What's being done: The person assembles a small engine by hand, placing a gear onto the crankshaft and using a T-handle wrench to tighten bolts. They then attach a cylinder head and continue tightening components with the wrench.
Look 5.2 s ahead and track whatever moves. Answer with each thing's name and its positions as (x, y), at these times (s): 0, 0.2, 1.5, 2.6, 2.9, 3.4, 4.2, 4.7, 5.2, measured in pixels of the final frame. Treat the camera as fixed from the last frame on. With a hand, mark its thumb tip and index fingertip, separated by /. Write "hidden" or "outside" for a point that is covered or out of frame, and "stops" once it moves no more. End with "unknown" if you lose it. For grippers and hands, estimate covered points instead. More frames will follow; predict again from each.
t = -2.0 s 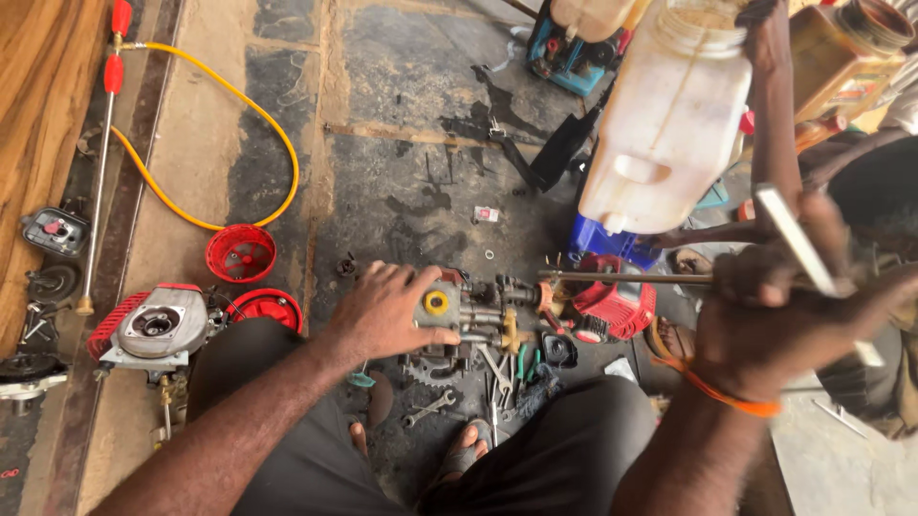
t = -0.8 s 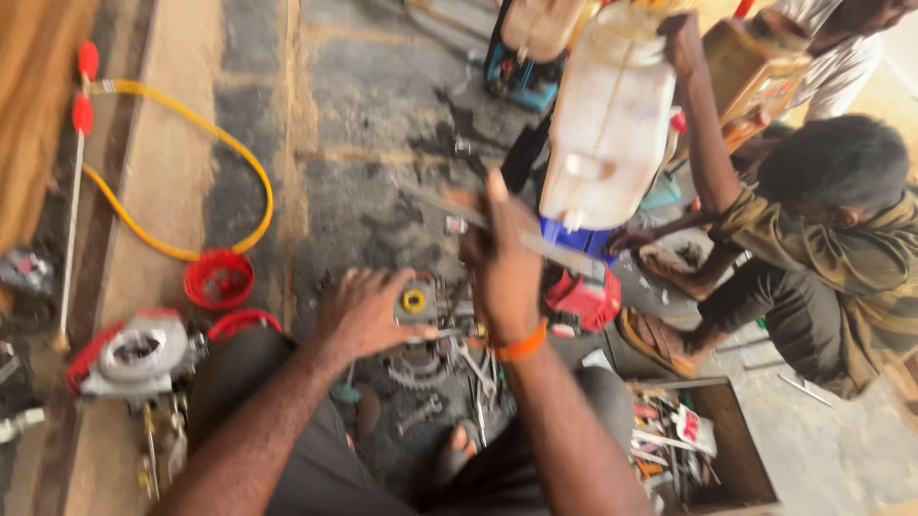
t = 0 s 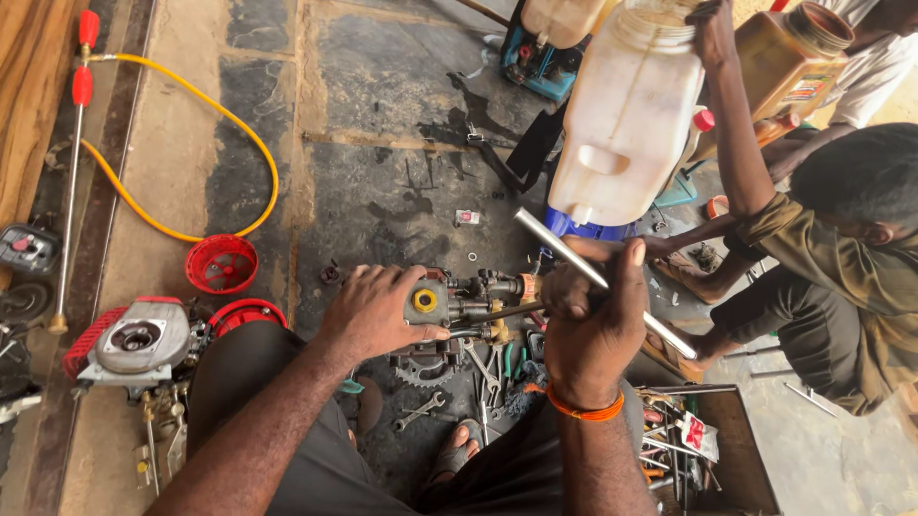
small engine pump assembly with yellow cap: (448, 305) (450, 307) (458, 320) (452, 319) (449, 313) (448, 300) (443, 292) (442, 291) (406, 283)
long T-handle socket wrench: (581, 290) (585, 289) (575, 314) (518, 320) (542, 316) (555, 281) (545, 255) (570, 189) (520, 359)
left hand: (442, 343)/(418, 274) (443, 344)/(419, 273) (454, 352)/(430, 277) (448, 351)/(421, 278) (449, 348)/(417, 275) (468, 328)/(411, 274) (462, 323)/(400, 281) (456, 314)/(397, 273) (409, 278)/(354, 266)
right hand: (647, 260)/(576, 253) (658, 260)/(585, 253) (537, 287)/(507, 316) (498, 320)/(505, 250) (513, 311)/(541, 288) (583, 209)/(575, 249) (550, 205)/(618, 153) (632, 132)/(549, 149) unknown

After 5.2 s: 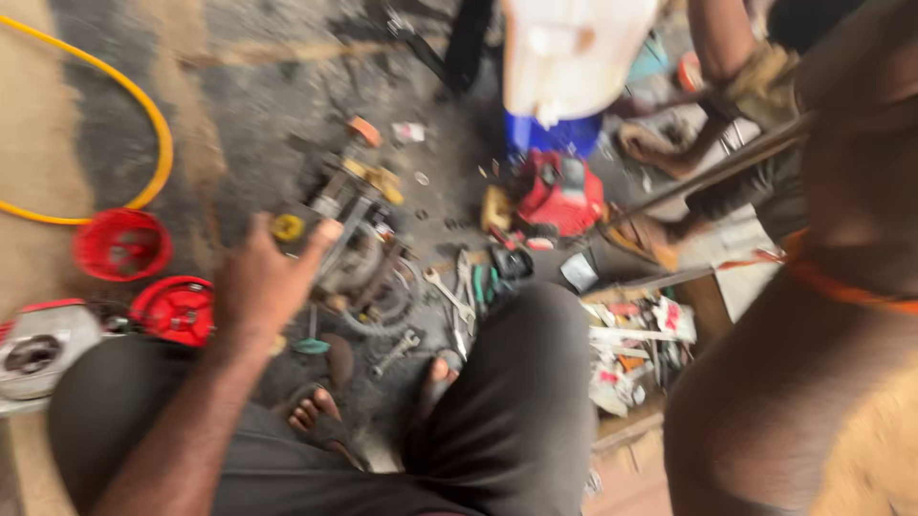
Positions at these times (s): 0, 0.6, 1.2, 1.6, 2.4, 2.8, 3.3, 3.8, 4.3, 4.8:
small engine pump assembly with yellow cap: (337, 236) (301, 217) (319, 233) (346, 239) (337, 234) (331, 243) (325, 239) stops
long T-handle socket wrench: (479, 298) (477, 369) (460, 390) stops
small steel spanner: hidden hidden hidden hidden (408, 303) (378, 301) (337, 337) (366, 305) (361, 291) (355, 310)
left hand: (336, 232)/(273, 227) (268, 230)/(250, 249) (298, 239)/(244, 231) (335, 231)/(273, 222) (332, 226)/(274, 230) (323, 230)/(265, 233) stops

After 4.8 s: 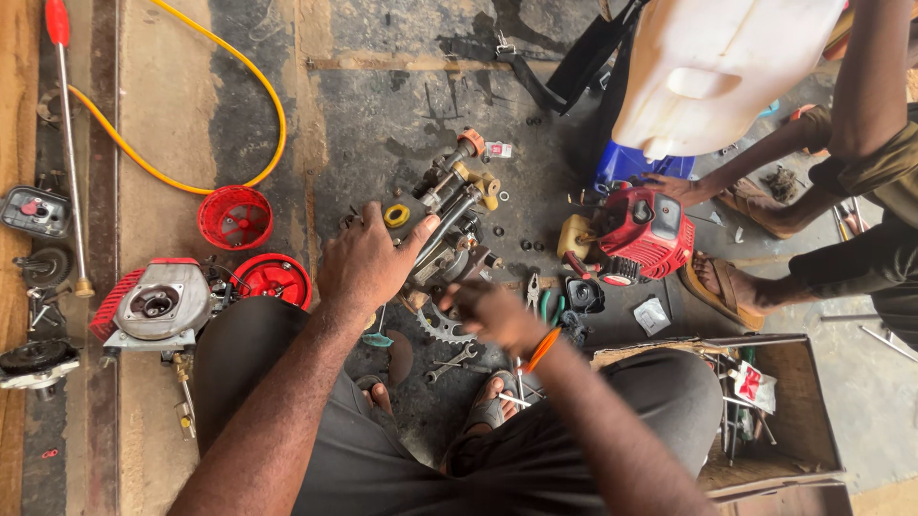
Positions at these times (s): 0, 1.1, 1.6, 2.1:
small steel spanner: (442, 302) (451, 277) (450, 279) (453, 285)

